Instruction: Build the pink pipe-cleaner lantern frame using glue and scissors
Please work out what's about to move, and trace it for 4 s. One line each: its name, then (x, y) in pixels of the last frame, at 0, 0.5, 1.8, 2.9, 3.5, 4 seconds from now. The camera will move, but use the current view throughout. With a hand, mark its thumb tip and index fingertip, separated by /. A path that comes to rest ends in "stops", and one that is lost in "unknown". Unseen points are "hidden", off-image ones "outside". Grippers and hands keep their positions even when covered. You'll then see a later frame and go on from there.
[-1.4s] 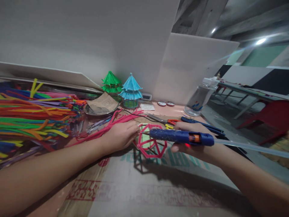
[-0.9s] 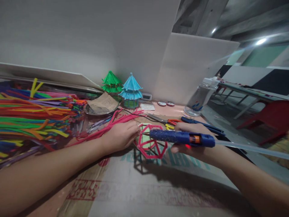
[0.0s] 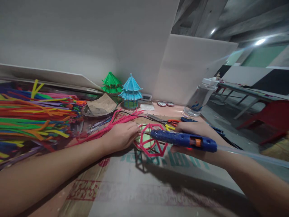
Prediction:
blue hot glue gun: (183, 139) (190, 131) (182, 134) (181, 135) (181, 137) (189, 123)
pink pipe-cleaner lantern frame: (151, 140) (151, 139) (151, 138) (151, 138) (151, 137) (143, 129)
left hand: (138, 134)/(138, 135) (138, 133)/(142, 131) (138, 134)/(143, 131) (138, 134)/(142, 131) (139, 133)/(142, 132) (131, 126)/(134, 126)
right hand: (169, 148)/(179, 144) (174, 144)/(176, 136) (167, 143)/(180, 140) (165, 145)/(177, 140) (168, 146)/(179, 141) (176, 132)/(174, 132)

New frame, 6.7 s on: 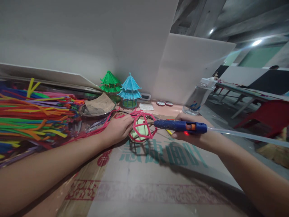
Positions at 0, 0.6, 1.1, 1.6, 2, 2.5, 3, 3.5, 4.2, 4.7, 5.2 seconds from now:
blue hot glue gun: (180, 126) (183, 99) (157, 103) (160, 103) stops
pink pipe-cleaner lantern frame: (143, 128) (149, 133) (149, 133) (149, 133) (149, 133) (149, 133) (149, 133) (153, 138) (156, 137) stops
short pink pipe cleaner piece: hidden hidden hidden hidden (171, 99) (155, 111) (153, 109) (152, 112) (153, 115) (155, 117) (158, 118)
left hand: (133, 125)/(135, 123) (137, 135)/(137, 135) (122, 101)/(123, 105) unknown
right hand: (169, 134)/(176, 132) (177, 103)/(172, 110) (156, 105)/(158, 107) (176, 102)/(176, 104) (172, 103)/(170, 103) (166, 111)/(162, 116) (169, 109)/(169, 112) (170, 113)/(168, 117) (171, 114)/(167, 116) (168, 118)/(164, 119) (168, 118)/(164, 118)

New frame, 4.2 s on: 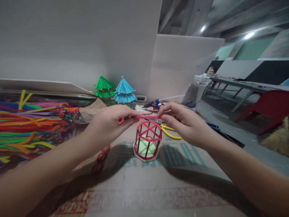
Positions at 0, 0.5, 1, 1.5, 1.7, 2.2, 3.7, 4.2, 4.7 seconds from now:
short pink pipe cleaner piece: (144, 118) (145, 120) (149, 121) (157, 121) (158, 122) (157, 123) (154, 130) (153, 130) (156, 134)
left hand: (139, 118)/(141, 116) (140, 121)/(139, 121) (142, 119)/(144, 117) (133, 109)/(124, 112) (129, 107)/(119, 116) (131, 124)/(137, 121) (141, 135)/(144, 139) (141, 131)/(144, 140) (142, 136)/(146, 142)
right hand: (161, 116)/(158, 117) (159, 119)/(156, 121) (159, 120)/(156, 119) (162, 120)/(156, 120) (162, 118)/(153, 115) (160, 121)/(156, 123) (162, 134)/(159, 137) (163, 134)/(156, 136) (164, 140)/(158, 140)

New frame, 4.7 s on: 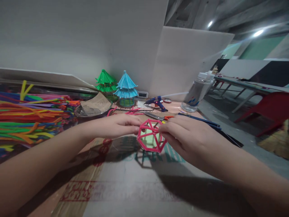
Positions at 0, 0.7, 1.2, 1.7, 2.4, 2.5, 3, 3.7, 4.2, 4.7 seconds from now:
short pink pipe cleaner piece: (158, 130) (159, 133) (159, 133) (158, 134) (164, 132) (165, 134) (165, 135) (163, 125) (161, 124) (164, 125)
left hand: (144, 131)/(148, 137) (144, 131)/(148, 137) (141, 128)/(145, 135) (144, 129)/(142, 138) (144, 126)/(139, 136) (144, 125)/(139, 136) (143, 121)/(147, 130) (139, 111)/(135, 118) (136, 108)/(129, 116) (139, 111)/(140, 110)
right hand: (166, 136)/(160, 136) (167, 140)/(162, 143) (167, 140)/(161, 142) (166, 141)/(160, 143) (173, 134)/(163, 133) (174, 134)/(164, 135) (172, 137)/(166, 140) (167, 118)/(167, 121) (163, 114)/(153, 111) (159, 141)/(148, 127)

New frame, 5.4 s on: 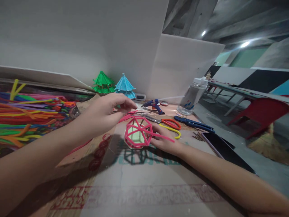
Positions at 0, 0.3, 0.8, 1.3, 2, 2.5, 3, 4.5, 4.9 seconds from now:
pink pipe-cleaner lantern frame: (138, 133) (140, 131) (140, 132) (137, 134) (143, 127) (141, 130) (141, 130) (139, 134) (138, 133)
short pink pipe cleaner piece: (153, 133) (151, 137) (147, 145) (147, 144) (154, 133) (153, 137) (154, 137) (150, 142) (149, 143)
left hand: (132, 109)/(135, 111) (134, 114)/(140, 115) (147, 134)/(140, 133) (141, 114)/(139, 125) (123, 100)/(122, 106) (134, 112)/(128, 114) (121, 94)/(114, 104) (138, 119)/(137, 119) (137, 112)/(132, 117)
right hand: (144, 139)/(142, 131) (146, 136)/(145, 127) (148, 134)/(146, 127) (147, 136)/(145, 128) (148, 132)/(149, 123) (149, 133)/(147, 125) (149, 134)/(147, 125) (149, 134)/(146, 128) (149, 135)/(146, 129)

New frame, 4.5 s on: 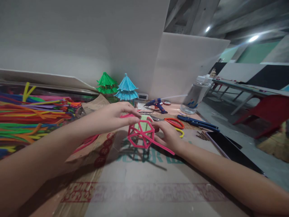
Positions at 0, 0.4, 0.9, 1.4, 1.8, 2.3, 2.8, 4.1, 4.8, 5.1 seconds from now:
pink pipe-cleaner lantern frame: (142, 133) (141, 132) (143, 128) (143, 129) (142, 131) (142, 131) (141, 133) (144, 126) (145, 126) (146, 127)
short pink pipe cleaner piece: (153, 141) (152, 142) (155, 133) (154, 135) (153, 138) (152, 139) (152, 143) (156, 130) stops
left hand: (141, 118)/(140, 118) (140, 112)/(135, 117) (130, 96)/(126, 105) (143, 126)/(147, 123) (143, 129)/(145, 132) (143, 130)/(144, 131) (142, 132)/(142, 134) (129, 110)/(133, 112) (140, 115)/(137, 119) (142, 121)/(137, 126)

